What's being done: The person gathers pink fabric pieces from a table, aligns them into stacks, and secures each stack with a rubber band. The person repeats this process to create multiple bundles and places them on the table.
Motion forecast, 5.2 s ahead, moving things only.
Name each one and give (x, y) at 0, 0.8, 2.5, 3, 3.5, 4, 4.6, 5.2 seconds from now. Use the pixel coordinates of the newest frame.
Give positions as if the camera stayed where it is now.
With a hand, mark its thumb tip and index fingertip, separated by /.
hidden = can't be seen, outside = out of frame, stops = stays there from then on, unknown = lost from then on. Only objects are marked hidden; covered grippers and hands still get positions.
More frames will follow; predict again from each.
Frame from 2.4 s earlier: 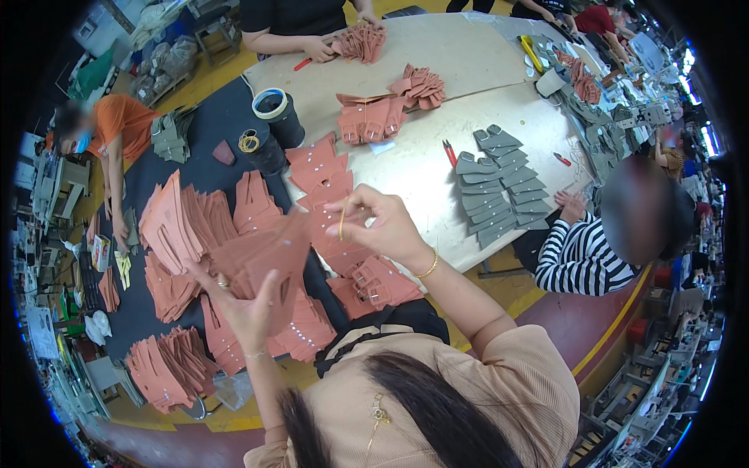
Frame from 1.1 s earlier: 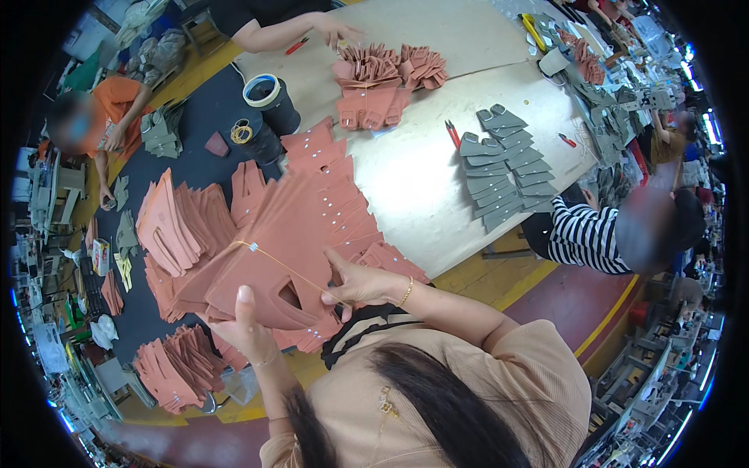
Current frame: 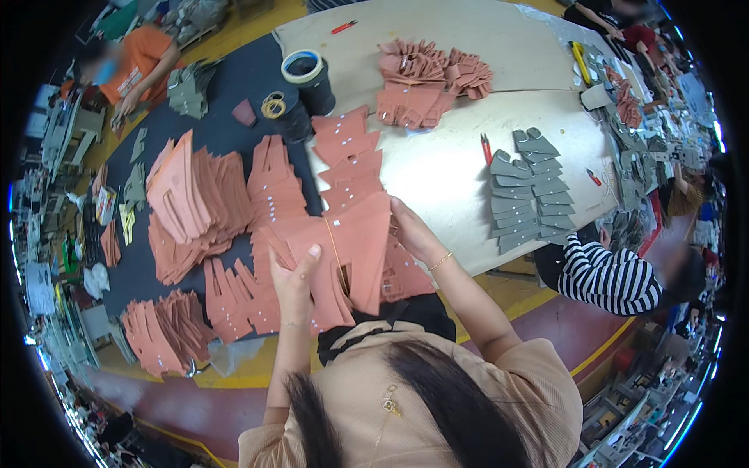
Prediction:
stack of pink slotted fabric pieces: (337, 252) (412, 146) (431, 138) (421, 123) (412, 122) stops
yellow rubber band: (335, 246) (411, 142) (431, 135) (420, 117) (415, 106) (415, 106) hidden hidden
bundle of pink buckle straps: (469, 75) (471, 58) (471, 70) stops
stack of pink slotted fabric pieces: (178, 187) (178, 187) (178, 187) (178, 187) (178, 187) (178, 187) (180, 189) (132, 245)
left hand: (314, 247)/(288, 226) (393, 146)/(379, 138) (409, 154)/(396, 140) (404, 132)/(380, 116) (405, 174)/(382, 154) (311, 209)/(299, 195) (202, 182)/(171, 175) (130, 257)/(127, 247)
right hand: (389, 201)/(376, 198) (475, 69)/(483, 66) (491, 66)/(487, 69) (494, 67)/(498, 68) (500, 121)/(510, 117) (472, 128)/(474, 122) (273, 246)/(273, 241) (195, 242)/(192, 231)

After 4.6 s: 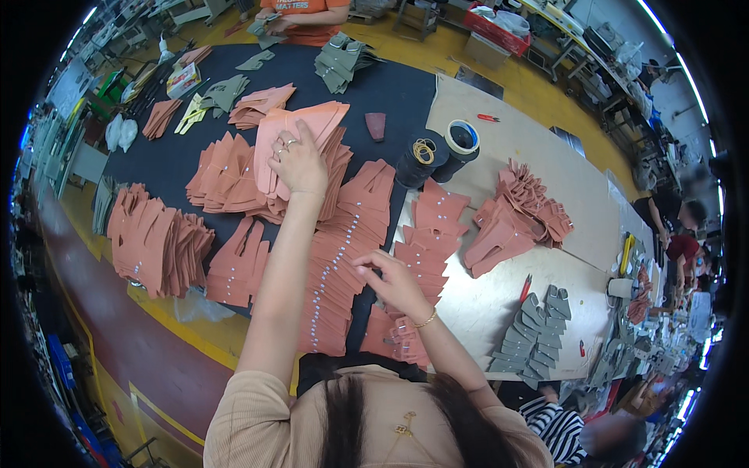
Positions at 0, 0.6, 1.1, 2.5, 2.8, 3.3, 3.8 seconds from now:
stack of pink slotted fabric pieces: (293, 143) (212, 149) (282, 192) (370, 206) (381, 219) (423, 224) (383, 239)
yellow rubber band: hidden hidden hidden (371, 226) (375, 248) (369, 251) (355, 196)
left hand: (315, 155)/(295, 123) (203, 158)/(202, 144) (264, 194)/(275, 172) (314, 207)/(301, 189) (304, 206)/(294, 186) (321, 216)/(311, 193) (328, 219)/(336, 201)
right hand: (360, 267)/(358, 262) (306, 215)/(304, 200) (281, 216)/(329, 142) (422, 213)/(432, 182) (458, 240)/(461, 202) (531, 236)/(520, 194) (441, 240)/(428, 218)

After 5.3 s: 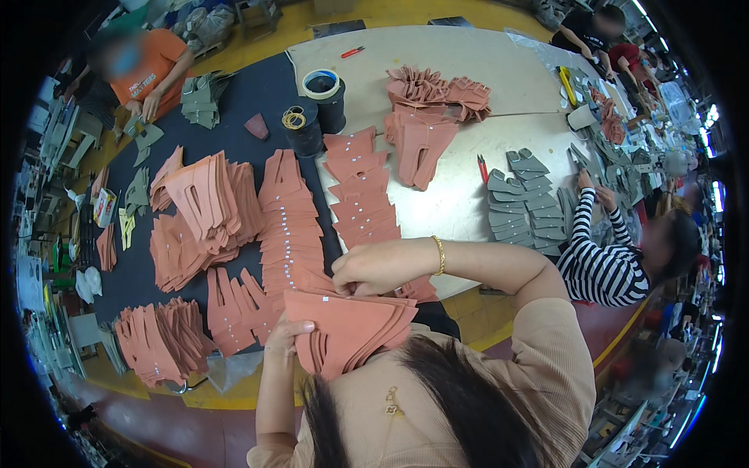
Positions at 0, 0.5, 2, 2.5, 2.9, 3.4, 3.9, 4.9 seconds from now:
stack of pink slotted fabric pieces: (349, 325) (357, 315) (350, 294) (213, 224) (189, 298) (313, 297) (324, 295) (332, 335)
yellow rubber band: hidden hidden hidden (271, 292) hidden hidden hidden (289, 298)
left hand: (307, 326)/(316, 298) (341, 320)/(347, 292) (317, 289)/(341, 288) (180, 251)/(195, 228) (155, 325)/(154, 277) (295, 343)/(277, 248) (306, 330)/(296, 266) (307, 377)/(312, 308)
right hand: (357, 300)/(351, 293) (360, 278)/(361, 271) (307, 360)/(300, 358) (290, 341)/(277, 342) (288, 233)/(293, 225) (275, 262)/(267, 243) (298, 252)/(288, 236) (291, 284)/(266, 274)

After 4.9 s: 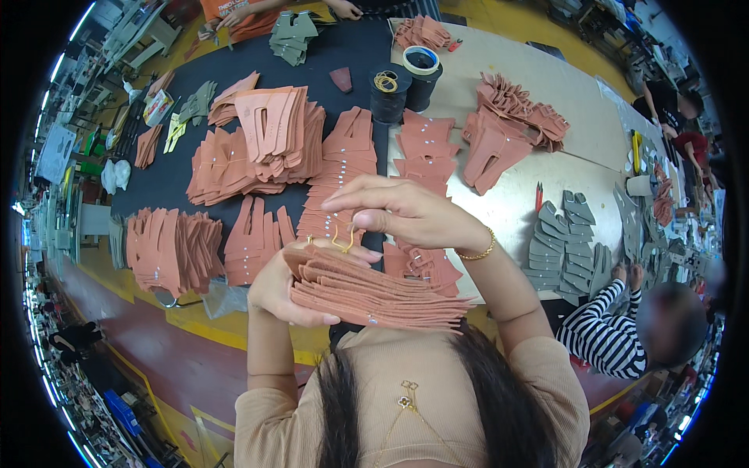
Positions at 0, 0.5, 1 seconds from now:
stack of pink slotted fabric pieces: (372, 292) (368, 270) (332, 166)
yellow rubber band: (345, 240) (364, 219) (459, 173)
left hand: (330, 327)/(361, 259) (331, 292)/(340, 226) (263, 187)/(293, 158)
right hand: (356, 225)/(328, 208) (406, 167)/(386, 178) (451, 192)/(440, 124)

